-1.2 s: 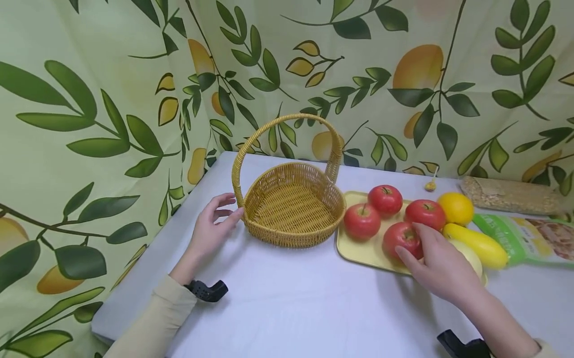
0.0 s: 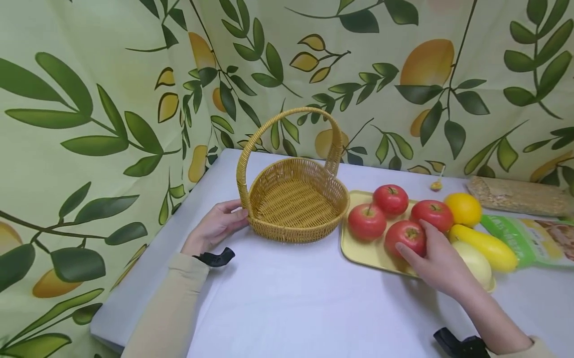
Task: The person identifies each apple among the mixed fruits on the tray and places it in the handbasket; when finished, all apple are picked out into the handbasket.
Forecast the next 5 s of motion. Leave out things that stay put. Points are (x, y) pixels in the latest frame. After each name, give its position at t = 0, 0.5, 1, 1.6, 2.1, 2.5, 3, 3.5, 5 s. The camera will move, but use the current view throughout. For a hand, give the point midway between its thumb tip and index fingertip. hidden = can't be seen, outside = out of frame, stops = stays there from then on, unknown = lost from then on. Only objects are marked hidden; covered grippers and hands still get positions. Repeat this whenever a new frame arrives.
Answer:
red apple: (404, 242) (402, 243) (403, 240) (401, 222) (386, 206) (366, 200) (347, 196) (334, 192) (308, 180)
right hand: (414, 235) (416, 236) (417, 234) (410, 215) (399, 199) (380, 192) (362, 186) (348, 184) (317, 177)

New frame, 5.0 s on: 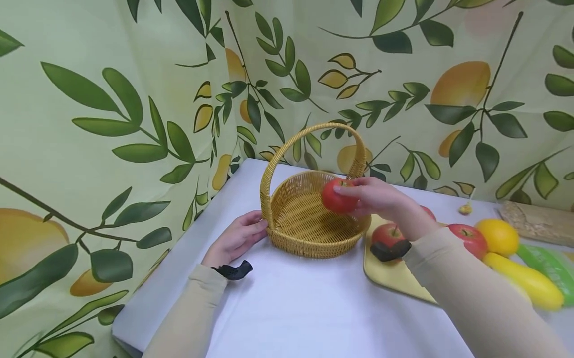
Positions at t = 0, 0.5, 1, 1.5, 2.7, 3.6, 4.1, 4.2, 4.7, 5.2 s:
red apple: (339, 196) (339, 199) (335, 194) (328, 190) (321, 196) stops
right hand: (342, 191) (343, 194) (340, 188) (330, 184) (321, 191) (323, 187) (328, 188) (327, 190) (339, 205) (361, 213)

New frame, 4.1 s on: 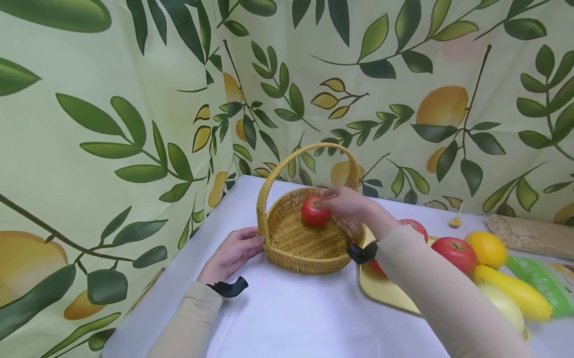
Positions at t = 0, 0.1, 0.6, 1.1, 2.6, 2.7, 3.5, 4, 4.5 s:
red apple with long stem: (378, 266) (378, 266) (378, 266) (378, 266) (378, 266) (378, 266) (394, 255) stops
right hand: (322, 202) (321, 204) (332, 218) (353, 226) (406, 241) (405, 244) (396, 252) stops

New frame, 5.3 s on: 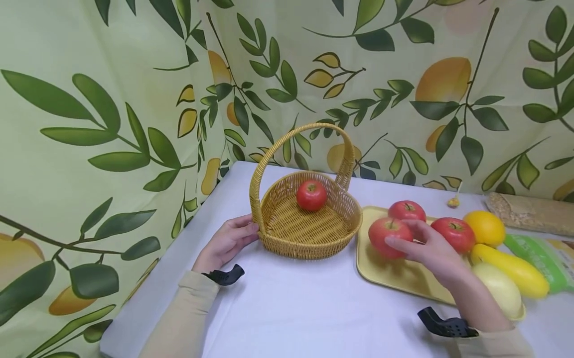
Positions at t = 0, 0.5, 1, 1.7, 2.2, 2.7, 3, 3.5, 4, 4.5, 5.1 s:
red apple with long stem: (389, 238) (387, 231) (374, 222) (351, 217) (331, 216) (324, 215) (321, 215) (317, 222) (314, 223) (312, 218) (306, 208)
right hand: (402, 230) (399, 224) (386, 215) (358, 212) (337, 210) (327, 210) (325, 211) (322, 215) (318, 217) (315, 212) (309, 202)

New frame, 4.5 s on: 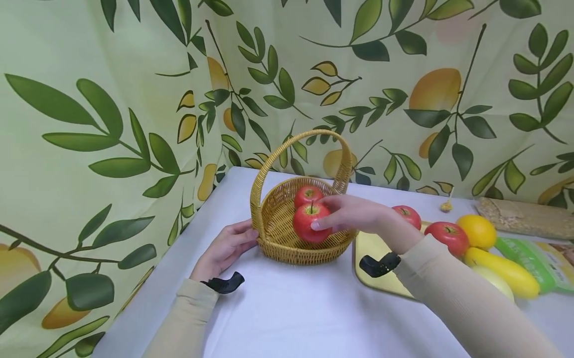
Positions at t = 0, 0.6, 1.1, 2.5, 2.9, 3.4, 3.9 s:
red apple with long stem: (313, 223) (306, 212) (309, 208) (292, 214) (288, 216) (285, 215) (282, 216)
right hand: (315, 217) (309, 207) (312, 205) (293, 210) (288, 212) (284, 211) (281, 212)

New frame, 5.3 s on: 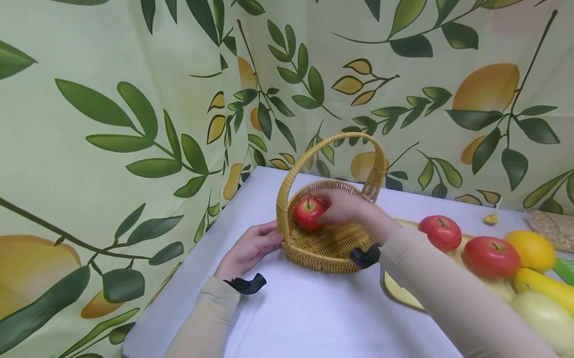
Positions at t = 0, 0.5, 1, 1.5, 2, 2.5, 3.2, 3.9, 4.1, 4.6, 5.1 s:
red apple: (491, 258) (491, 258) (491, 258) (491, 258) (491, 258) (491, 258) (497, 258) (485, 255) (474, 256) (467, 257) (454, 257)
red apple: (439, 234) (439, 234) (439, 234) (439, 234) (439, 234) (439, 234) (439, 234) (435, 231) (431, 228) (428, 227) (418, 226)
right hand: (317, 208) (330, 217) (370, 223) (409, 241) (468, 235) (500, 240) (509, 255) (489, 251) (480, 251) (465, 250) (457, 248)

